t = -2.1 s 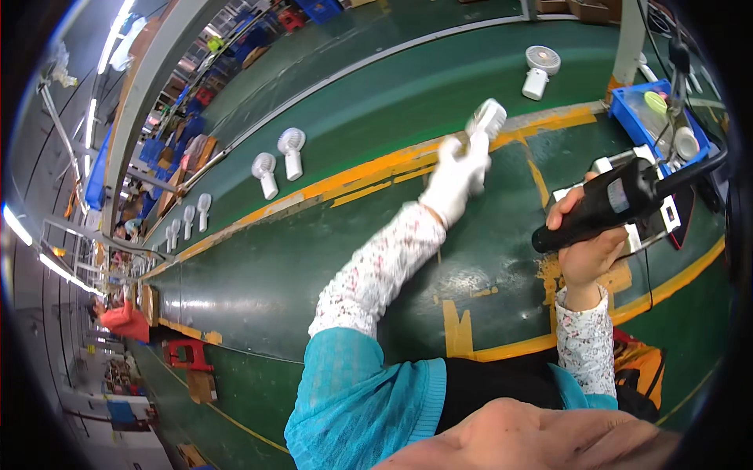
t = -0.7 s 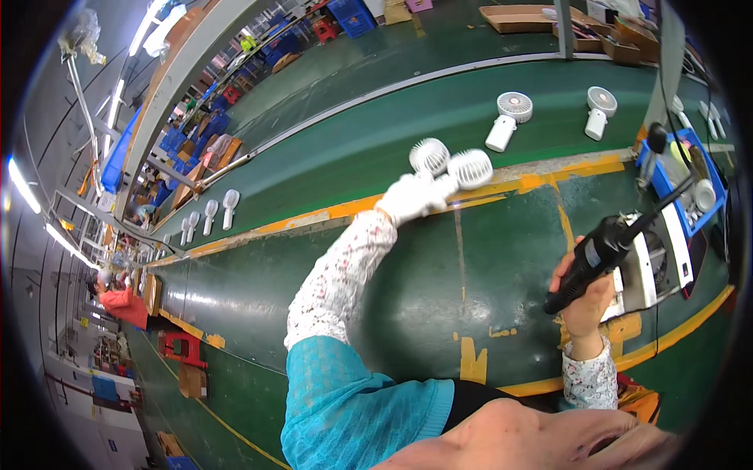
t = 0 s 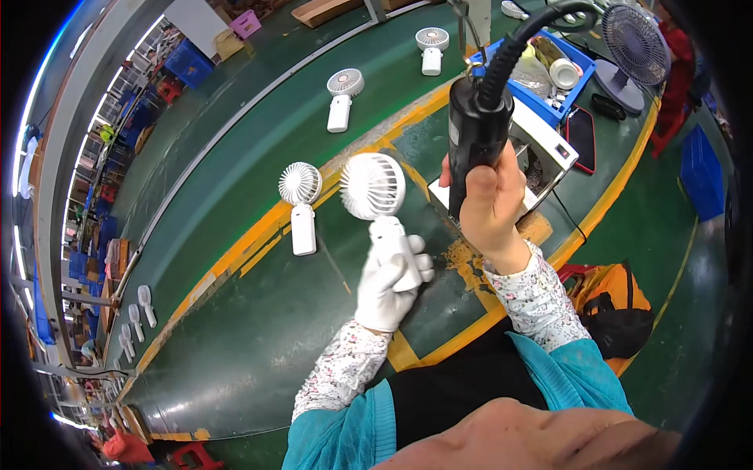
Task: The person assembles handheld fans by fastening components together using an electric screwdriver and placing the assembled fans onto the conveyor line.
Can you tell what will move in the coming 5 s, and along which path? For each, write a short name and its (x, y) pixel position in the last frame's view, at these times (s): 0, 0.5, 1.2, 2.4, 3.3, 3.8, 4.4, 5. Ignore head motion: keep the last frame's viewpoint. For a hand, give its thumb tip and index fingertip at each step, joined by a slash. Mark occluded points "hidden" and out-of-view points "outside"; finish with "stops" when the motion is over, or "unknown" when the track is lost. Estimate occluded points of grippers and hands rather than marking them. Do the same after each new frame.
black electric screwdriver: (478, 135) (475, 171) (447, 202) (443, 197) (447, 185) (476, 160) (478, 170) (452, 189)
white handheld fan: (380, 214) (396, 244) (395, 248) (394, 250) (358, 83) stops
white handheld fan: (301, 203) (301, 203) (301, 203) (301, 203) (280, 207) (336, 193) (404, 242) (399, 246)
left hand: (397, 259)/(399, 232) (451, 264)/(448, 257) (454, 270)/(453, 262) (468, 288)/(469, 273) (291, 225)/(259, 213) (338, 246)/(347, 213) (447, 263)/(449, 257) (452, 268)/(456, 263)
right hand: (485, 176)/(463, 134) (497, 204)/(446, 152) (470, 236)/(418, 188) (471, 225)/(417, 183) (477, 206)/(420, 170) (487, 211)/(454, 146) (503, 198)/(449, 149) (475, 218)/(434, 183)

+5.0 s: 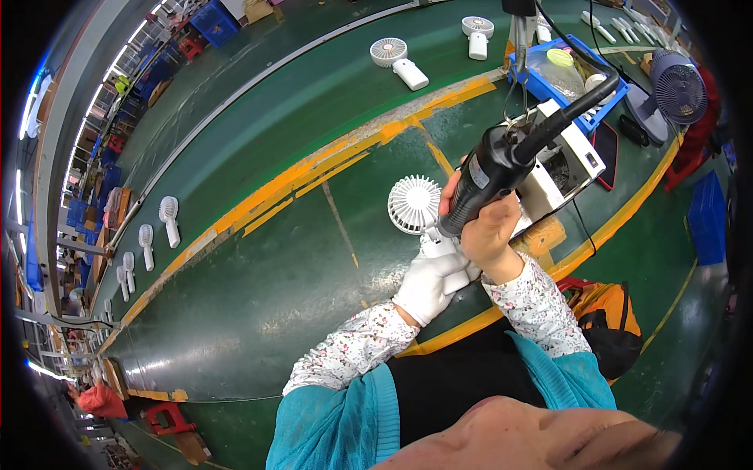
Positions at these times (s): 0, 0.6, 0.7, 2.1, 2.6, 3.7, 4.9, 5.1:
black electric screwdriver: (486, 176) (520, 126) (519, 128) (485, 168) (480, 174) (499, 189) (485, 175) (498, 175)
white handheld fan: (424, 224) (427, 227) (428, 227) (373, 49) stops
left hand: (465, 258)/(470, 254) (453, 249)/(455, 239) (453, 250)/(457, 241) (371, 145)/(345, 130) (395, 155)/(386, 140) (403, 152)/(395, 141) (411, 177)/(404, 165) (416, 171)/(410, 157)
right hand: (506, 209)/(467, 168) (528, 158)/(506, 128) (525, 158)/(500, 129) (457, 194)/(471, 145) (453, 191)/(464, 150) (476, 192)/(485, 151) (464, 180)/(469, 149) (470, 184)/(477, 149)

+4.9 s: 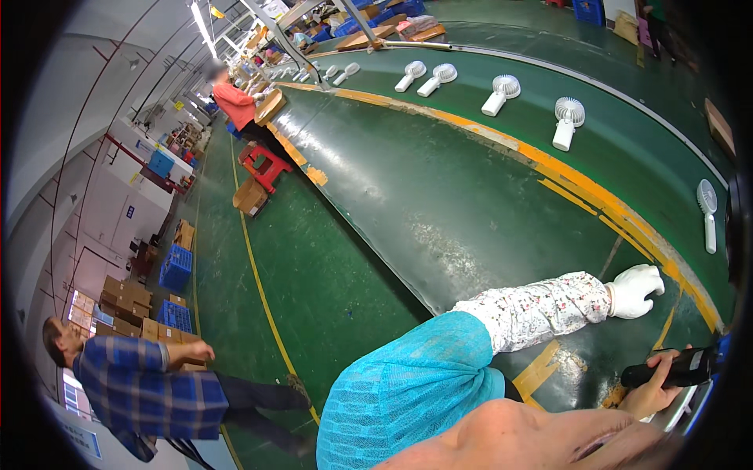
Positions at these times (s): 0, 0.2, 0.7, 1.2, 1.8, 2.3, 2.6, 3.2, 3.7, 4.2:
black electric screwdriver: (673, 370) (675, 380) (657, 375) (660, 371) (661, 370) (669, 374) hidden (690, 372) (688, 369) (684, 379)
white handheld fan: (567, 121) (567, 121) (567, 121) (567, 121) (610, 135) (707, 293) (656, 342) (654, 341) (653, 345) (651, 347)
left hand: (648, 307)/(655, 296) (654, 308)/(663, 297) (641, 305)/(651, 293) (610, 179)/(611, 158) (587, 151)/(585, 139) (630, 294)/(640, 290) (612, 371)/(615, 365) (611, 372)/(612, 367) stops
right hand: (669, 356)/(685, 347) (667, 363)/(687, 352) (635, 363)/(665, 352) (637, 358)/(666, 347) (640, 359)/(669, 346) (648, 355)/(664, 357) unknown

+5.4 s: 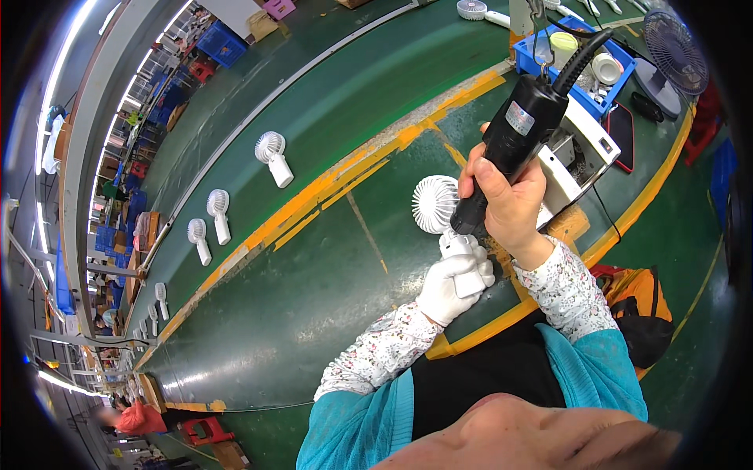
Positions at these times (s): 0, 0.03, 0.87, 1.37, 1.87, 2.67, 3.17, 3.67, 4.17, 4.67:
black electric screwdriver: (513, 143) (513, 144) (563, 133) (592, 127) (583, 125) (521, 146) (509, 156) (501, 174) (496, 176) (530, 152)
left hand: (467, 261)/(471, 243) (468, 261)/(471, 243) (488, 253)/(484, 242) (489, 249)/(486, 243) (491, 247)/(483, 240) (482, 251)/(479, 245) (483, 258)/(484, 249) (489, 252)/(486, 243) stops

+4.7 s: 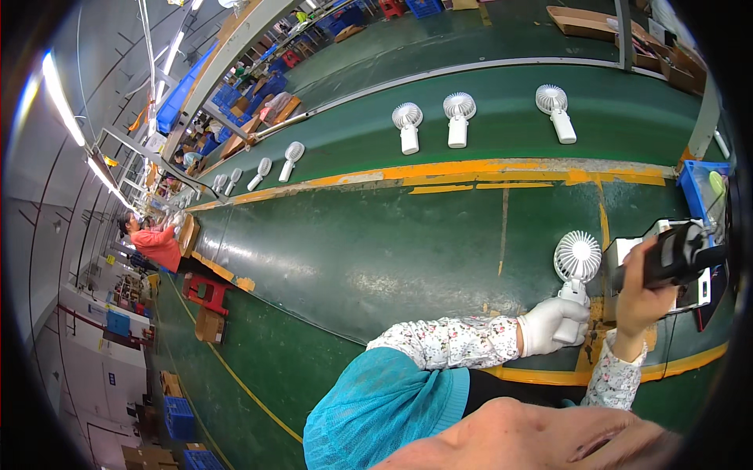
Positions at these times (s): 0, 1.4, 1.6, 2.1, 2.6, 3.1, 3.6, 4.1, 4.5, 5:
black electric screwdriver: (667, 258) (643, 243) (625, 246) (659, 271) (577, 250) (585, 241) (596, 239) (608, 243) (653, 248) (676, 231)
white handheld fan: (574, 280) (571, 273) (568, 273) (587, 262) (677, 120) (686, 121) stops
white handheld fan: (459, 117) (459, 117) (459, 117) (459, 117) (459, 117) (593, 116) (583, 163) (490, 191) (522, 185) (585, 257)
white handheld fan: (408, 126) (408, 126) (408, 126) (408, 126) (408, 126) (408, 126) (531, 119) (459, 192) (467, 196) (467, 196)
left hand: (587, 315)/(586, 306) (577, 340)/(583, 332) (569, 342)/(579, 332) (575, 303)/(577, 302) (601, 82)/(615, 82) (584, 134)/(572, 113) (522, 186)/(530, 155) (465, 225)/(444, 197) (498, 223)/(499, 209) (576, 301)/(577, 291)
right hand: (633, 253)/(658, 231) (602, 247)/(627, 222) (589, 247)/(606, 238) (608, 265)/(628, 242) (550, 282)/(582, 239) (569, 272)/(597, 232) (577, 269)/(602, 237) (582, 267)/(606, 240) (641, 279)/(650, 227) (673, 259)/(663, 219)

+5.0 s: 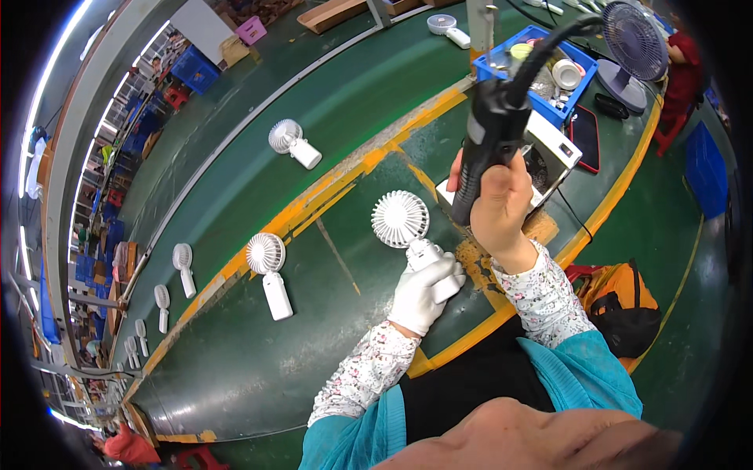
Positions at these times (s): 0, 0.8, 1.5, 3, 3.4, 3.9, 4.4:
black electric screwdriver: (488, 141) (451, 190) (493, 140) (385, 200) (405, 211) (392, 200) (422, 119)
white handheld fan: (293, 142) (293, 142) (293, 142) (343, 95) (351, 92) (318, 126) (402, 236)
white handheld fan: (411, 237) (408, 245) (416, 244) (419, 80) stops
left hand: (448, 261)/(443, 252) (461, 276)/(460, 261) (446, 260)/(447, 252) (376, 108)/(372, 92) (366, 103)/(359, 97) (368, 186)/(366, 183) (406, 257)/(414, 251)
right hand: (499, 173)/(469, 139) (459, 217)/(429, 190) (485, 177)/(480, 134) (407, 229)/(391, 192) (392, 233)/(382, 200) (373, 223)/(369, 188) (430, 154)/(430, 129)

